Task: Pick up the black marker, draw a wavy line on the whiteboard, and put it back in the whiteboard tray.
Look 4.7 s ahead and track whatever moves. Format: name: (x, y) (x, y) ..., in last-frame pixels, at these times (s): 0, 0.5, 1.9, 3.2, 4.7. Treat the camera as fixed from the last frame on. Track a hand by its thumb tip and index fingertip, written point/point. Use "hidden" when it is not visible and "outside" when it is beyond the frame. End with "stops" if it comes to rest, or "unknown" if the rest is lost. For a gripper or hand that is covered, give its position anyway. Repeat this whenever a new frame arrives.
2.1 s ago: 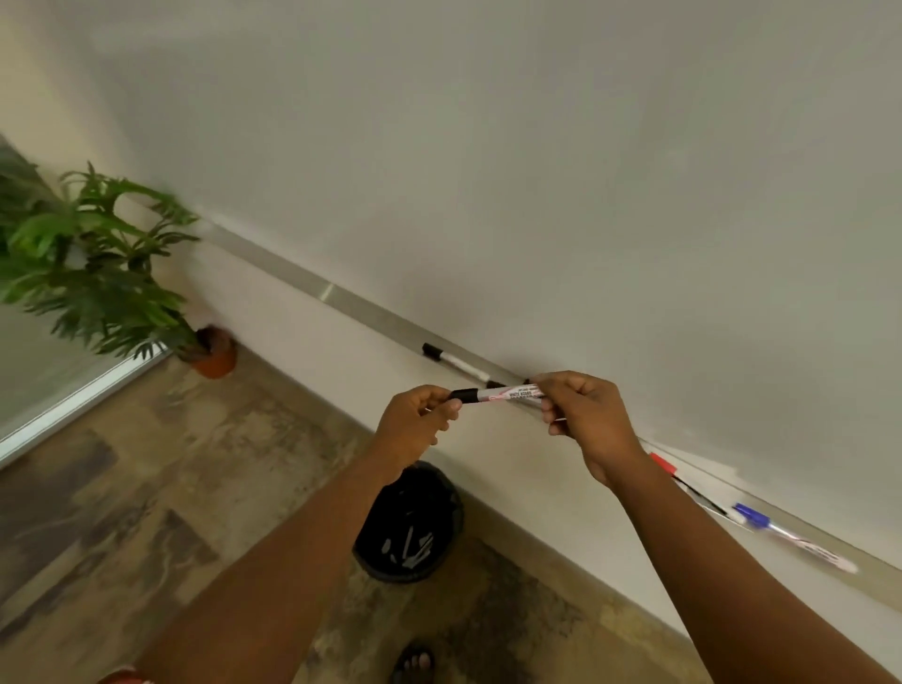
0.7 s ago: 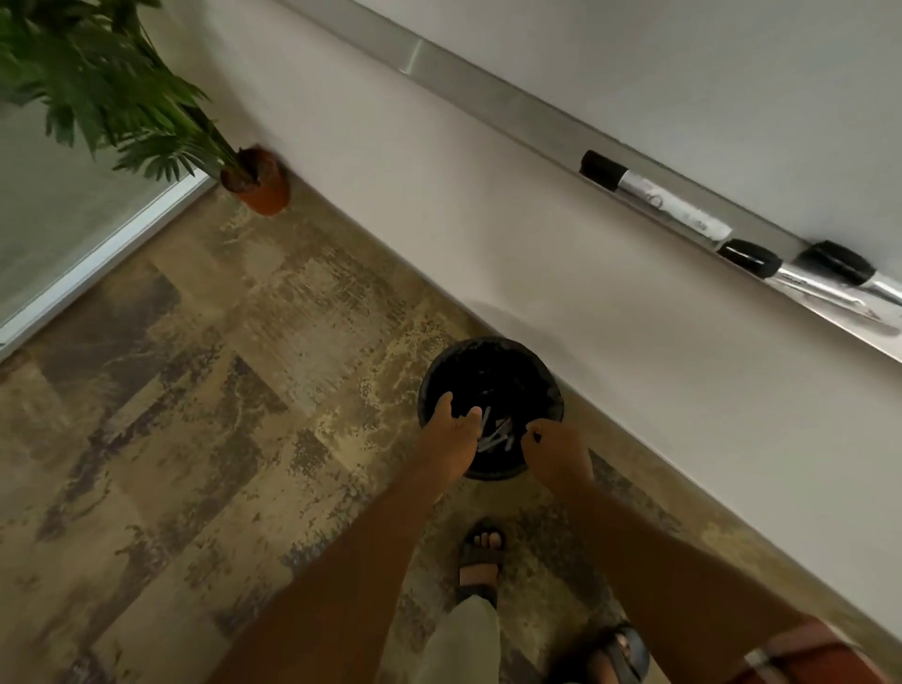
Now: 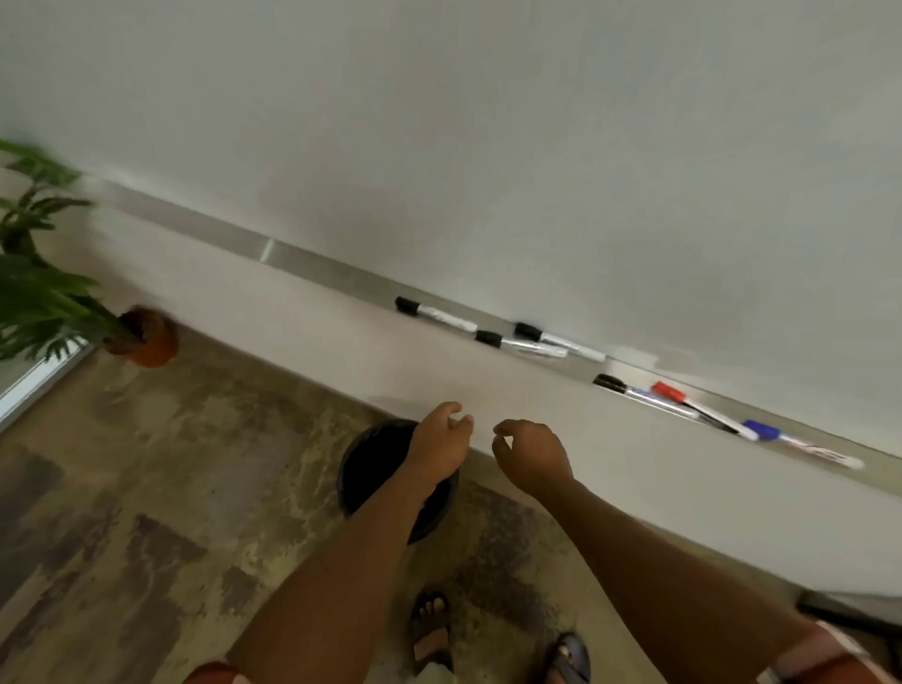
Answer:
black-capped whiteboard marker: (645, 398) (606, 383) (639, 349) (884, 189) hidden
black marker cap: (610, 382) (602, 380) (632, 334) (851, 154) outside
left hand: (470, 415)/(462, 404) (564, 383)/(564, 373) (653, 331)/(655, 331) outside unknown
right hand: (498, 434)/(494, 429) (629, 393)/(615, 386) (687, 352)/(686, 362) outside unknown

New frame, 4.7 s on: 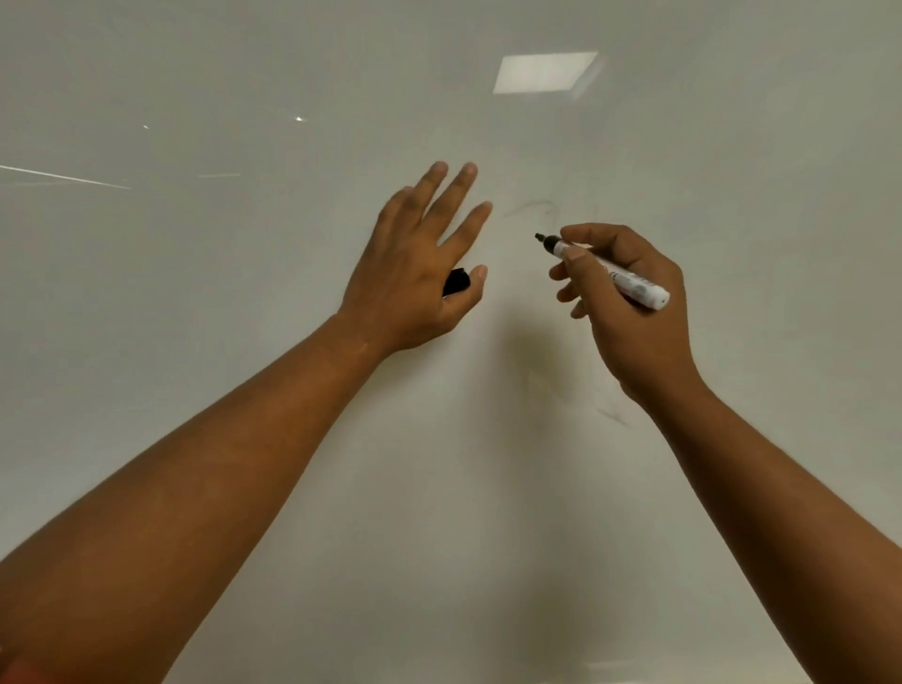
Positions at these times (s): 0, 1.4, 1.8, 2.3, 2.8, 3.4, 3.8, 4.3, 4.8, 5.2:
black-capped whiteboard marker: (603, 272) (570, 363) (609, 431) (587, 266) (596, 263) (651, 408) (702, 478) (545, 346) (454, 270) (500, 351)
black marker cap: (455, 282) (434, 283) (434, 283) (447, 304) (448, 311) (448, 310) (448, 312) (423, 306) (387, 319) (388, 321)
left hand: (482, 264)/(478, 203) (454, 265)/(442, 185) (453, 265)/(441, 184) (465, 285)/(445, 208) (464, 290)/(443, 214) (464, 290)/(446, 214) (465, 290)/(447, 214) (441, 287)/(420, 209) (404, 298)/(376, 223) (404, 299)/(378, 224)
right hand: (576, 248)/(566, 235) (558, 344)/(548, 330) (594, 411)/(578, 407) (569, 253)/(565, 228) (583, 255)/(577, 236) (639, 399)/(635, 375) (690, 469)/(680, 450) (527, 336)/(529, 312) (440, 264)/(439, 234) (488, 341)/(488, 320)

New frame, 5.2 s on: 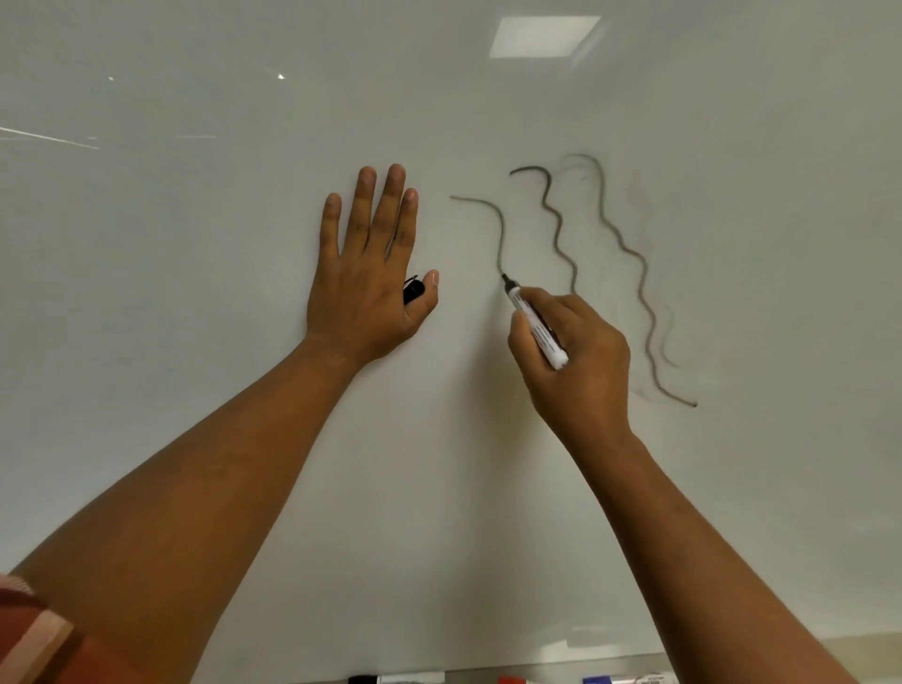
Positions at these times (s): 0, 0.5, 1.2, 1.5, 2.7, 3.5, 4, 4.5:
black-capped whiteboard marker: (536, 323) (588, 439) (631, 467) (603, 529) (650, 587) (674, 599) (741, 642) (830, 653)
black marker cap: (413, 289) (413, 290) (426, 343) (456, 448) (593, 594) (627, 600) (691, 638) (796, 660)
left hand: (430, 266)/(405, 183) (429, 268)/(406, 184) (444, 324)/(433, 267) (476, 419)/(457, 417) (616, 591)/(596, 605) (632, 600)/(645, 598) (702, 635)/(716, 641) (818, 656)/(807, 651)
right hand: (524, 312)/(523, 289) (580, 426)/(579, 403) (611, 461)/(603, 435) (586, 517)/(566, 497) (660, 567)/(644, 576) (719, 584)/(708, 586) (796, 627)/(782, 629) (901, 622)/(897, 632)

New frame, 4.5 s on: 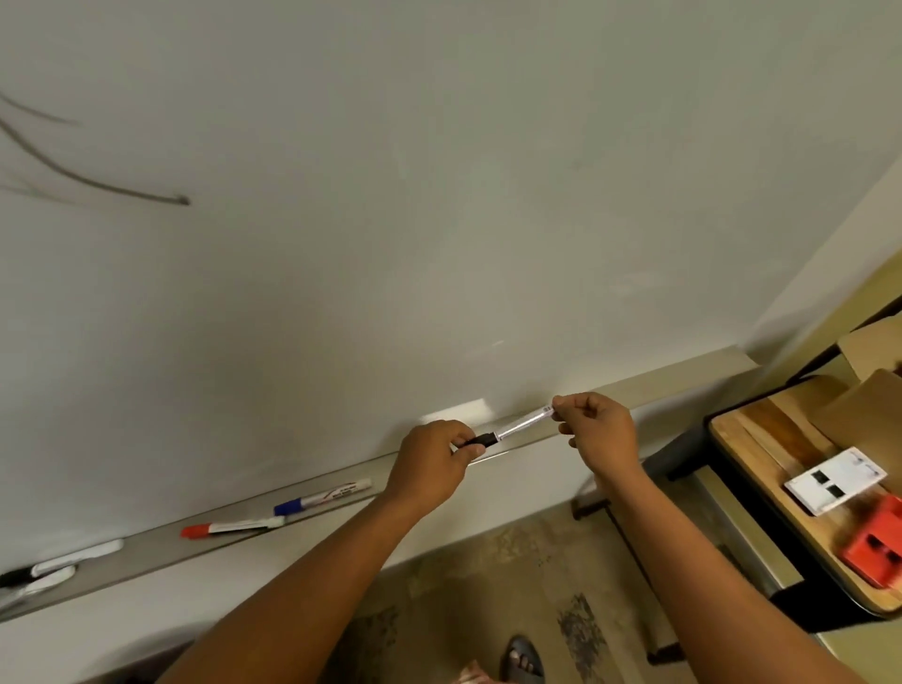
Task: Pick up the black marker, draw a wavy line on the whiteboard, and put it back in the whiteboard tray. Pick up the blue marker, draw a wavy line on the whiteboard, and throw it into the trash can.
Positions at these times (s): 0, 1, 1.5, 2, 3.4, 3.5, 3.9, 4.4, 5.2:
black-capped whiteboard marker: (507, 430) (554, 427) (552, 432) (559, 427) stops
blue-capped whiteboard marker: (323, 498) (323, 498) (323, 498) (323, 498) (282, 505) (276, 508) (269, 494) (242, 525) (133, 575)
black marker cap: (479, 441) (524, 434) (527, 439) stops
blue marker cap: (287, 508) (287, 508) (287, 508) (287, 508) (238, 508) (229, 518) (208, 524) (176, 571) (37, 623)
left hand: (479, 444)/(475, 439) (524, 427)/(522, 431) (513, 444)/(511, 432) (439, 469)/(442, 460) (224, 532)/(216, 478) (215, 529)/(221, 490) (203, 540)/(208, 514) (170, 590)/(184, 547) outside/(59, 608)
right hand: (560, 398)/(555, 407) (603, 409)/(594, 413) (568, 399)/(561, 410) (463, 440)/(459, 451) (284, 515)/(285, 504) (268, 516)/(270, 507) (216, 493)/(225, 525) (167, 526)/(165, 571) (4, 632)/(16, 643)

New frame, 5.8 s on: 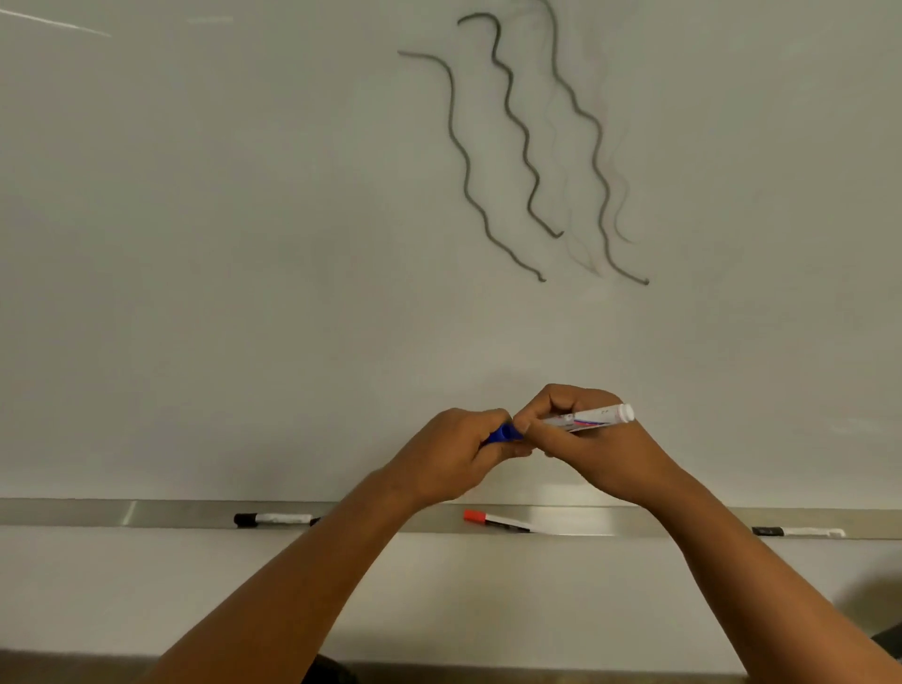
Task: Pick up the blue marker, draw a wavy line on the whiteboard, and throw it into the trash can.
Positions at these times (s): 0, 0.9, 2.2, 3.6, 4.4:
blue-capped whiteboard marker: (564, 422) (511, 112) (511, 172) (464, 20) (507, 289)
blue marker cap: (498, 434) (392, 151) (393, 159) stops
left hand: (519, 442)/(507, 446) (409, 126)/(373, 42) (410, 133)/(368, 49) stops
right hand: (524, 423)/(519, 431) (487, 89)/(477, 85) (501, 163)/(498, 143) (454, 4)/outside (501, 293)/(502, 265)

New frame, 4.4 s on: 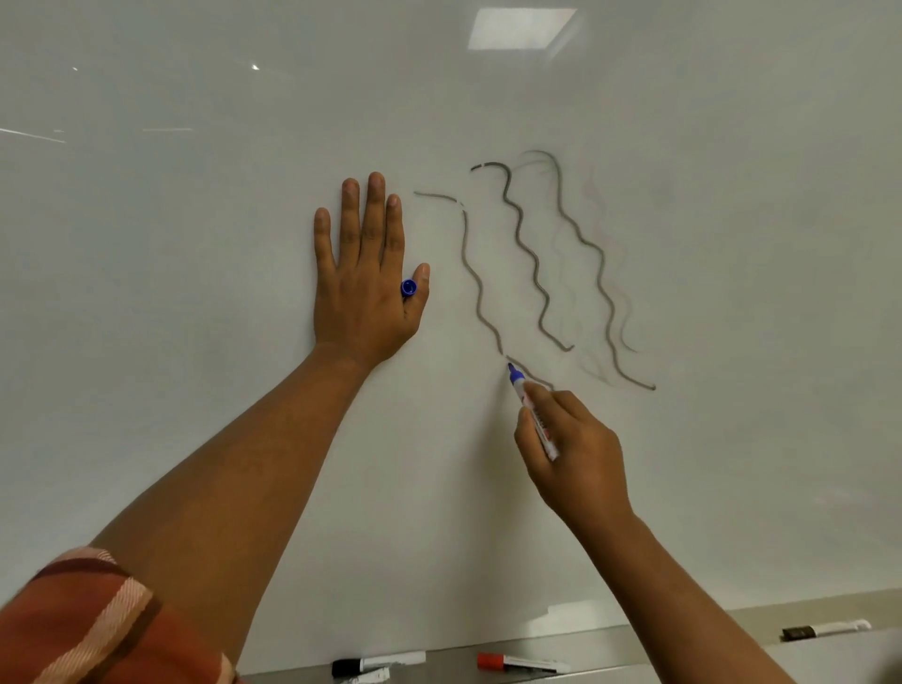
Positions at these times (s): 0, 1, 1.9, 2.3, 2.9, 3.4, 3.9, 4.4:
blue-capped whiteboard marker: (533, 410) (472, 207) (570, 415) (619, 454) (605, 457) (625, 490) (678, 489) (709, 500)
blue marker cap: (409, 288) (407, 292) (407, 293) (406, 295) (482, 403) (546, 461) (618, 478) (652, 491)
left hand: (421, 261)/(385, 191) (422, 264)/(386, 196) (419, 264)/(386, 195) (420, 273)/(386, 202) (498, 379)/(477, 308) (563, 438)/(550, 377) (622, 475)/(615, 475) (634, 485)/(652, 480)
right hand: (525, 413)/(522, 384) (463, 204)/(462, 167) (563, 416)/(564, 388) (609, 446)/(600, 429) (589, 449)/(572, 430) (623, 482)/(610, 475) (696, 478)/(675, 477) (722, 494)/(696, 493)

